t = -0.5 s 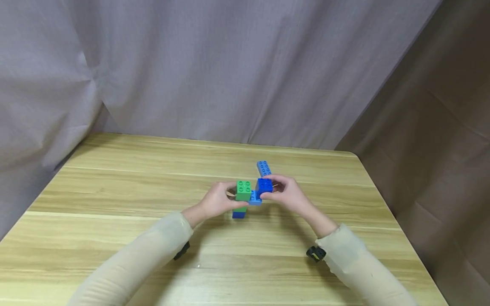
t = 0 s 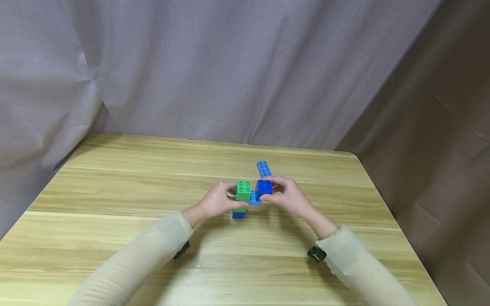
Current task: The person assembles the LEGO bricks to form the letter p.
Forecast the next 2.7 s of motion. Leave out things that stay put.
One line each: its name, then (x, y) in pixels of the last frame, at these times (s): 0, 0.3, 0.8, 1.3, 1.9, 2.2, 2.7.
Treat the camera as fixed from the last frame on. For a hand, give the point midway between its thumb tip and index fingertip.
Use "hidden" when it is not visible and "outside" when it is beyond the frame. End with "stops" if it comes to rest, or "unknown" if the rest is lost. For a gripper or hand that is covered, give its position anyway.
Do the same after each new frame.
right hand: (268, 187) (268, 187) (267, 189) (267, 189) (268, 190) (274, 183) (286, 164)

